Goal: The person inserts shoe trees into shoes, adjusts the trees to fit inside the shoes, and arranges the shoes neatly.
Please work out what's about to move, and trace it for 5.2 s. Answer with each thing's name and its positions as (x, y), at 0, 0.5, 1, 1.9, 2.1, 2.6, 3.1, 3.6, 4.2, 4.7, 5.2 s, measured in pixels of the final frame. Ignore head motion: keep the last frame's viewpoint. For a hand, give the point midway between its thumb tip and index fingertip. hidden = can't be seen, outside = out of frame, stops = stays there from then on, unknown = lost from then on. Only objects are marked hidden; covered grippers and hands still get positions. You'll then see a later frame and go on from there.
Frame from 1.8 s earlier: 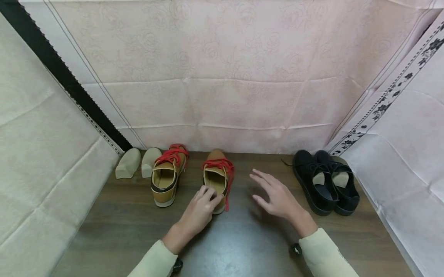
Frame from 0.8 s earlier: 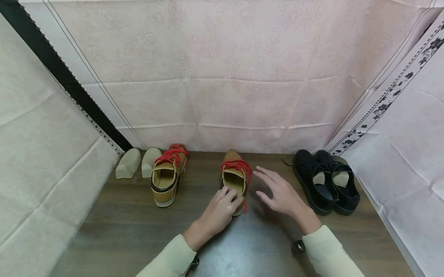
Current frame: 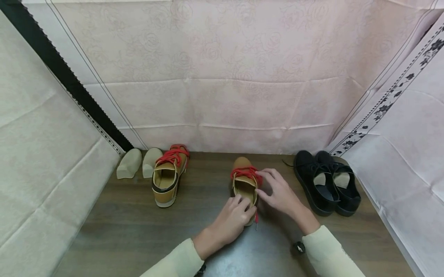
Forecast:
left hand: (251, 210) (254, 214) (253, 217) (232, 190) (225, 185) (201, 170) (171, 161) (153, 160) (145, 158) (146, 157) (147, 160)

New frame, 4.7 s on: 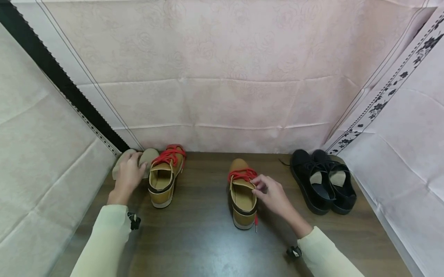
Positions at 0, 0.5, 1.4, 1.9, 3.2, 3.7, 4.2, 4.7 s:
beige shoe tree: (148, 159) (148, 159) (148, 159) (147, 159) (142, 157) (147, 154) (158, 155) (170, 159)
left hand: (142, 157) (143, 161) (144, 165) (143, 165) (129, 160) (132, 158) (142, 158) (154, 160)

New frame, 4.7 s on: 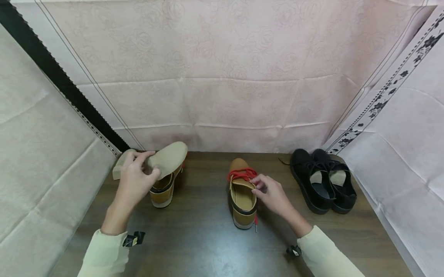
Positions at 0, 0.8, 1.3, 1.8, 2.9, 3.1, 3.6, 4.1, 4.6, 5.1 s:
beige shoe tree: (168, 159) (193, 169) (209, 180) (221, 192) (238, 198) (239, 198) stops
left hand: (154, 160) (180, 168) (196, 177) (211, 185) (236, 190) (238, 190) (239, 189) (240, 189) stops

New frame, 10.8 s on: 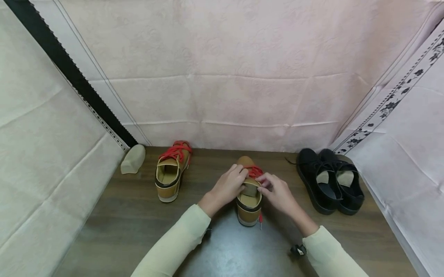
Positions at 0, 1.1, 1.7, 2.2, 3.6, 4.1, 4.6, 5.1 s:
tan shoe with red laces: (248, 190) (247, 190) (247, 190) (247, 190) (265, 187) (275, 185) (284, 183) (289, 182)
beige shoe tree: (249, 190) (247, 188) (247, 188) (247, 188) (265, 186) (276, 185) (285, 182) (290, 180)
left hand: (244, 182) (239, 176) (222, 176) (213, 181) (226, 187) (234, 189) (241, 190) (246, 190)
right hand: (255, 185) (253, 196) (245, 207) (244, 211) (263, 206) (273, 204) (283, 202) (290, 199)

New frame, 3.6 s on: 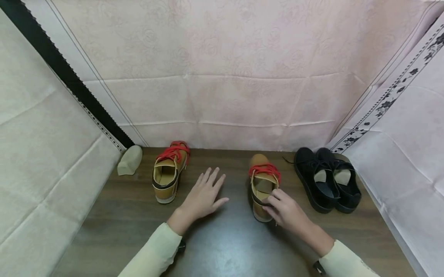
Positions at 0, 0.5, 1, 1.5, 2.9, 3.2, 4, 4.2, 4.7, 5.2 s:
tan shoe with red laces: (263, 187) (274, 185) (282, 183) (287, 181) (289, 181) stops
beige shoe tree: (264, 186) (274, 184) (283, 182) (288, 180) stops
left hand: (224, 187) (233, 189) (240, 190) (244, 190) (231, 184) (222, 182) (195, 179) (189, 180) (175, 181) (167, 184)
right hand: (261, 206) (272, 204) (281, 201) (289, 199) (291, 197) (284, 193) (260, 187) (255, 187) (240, 183) (230, 181)

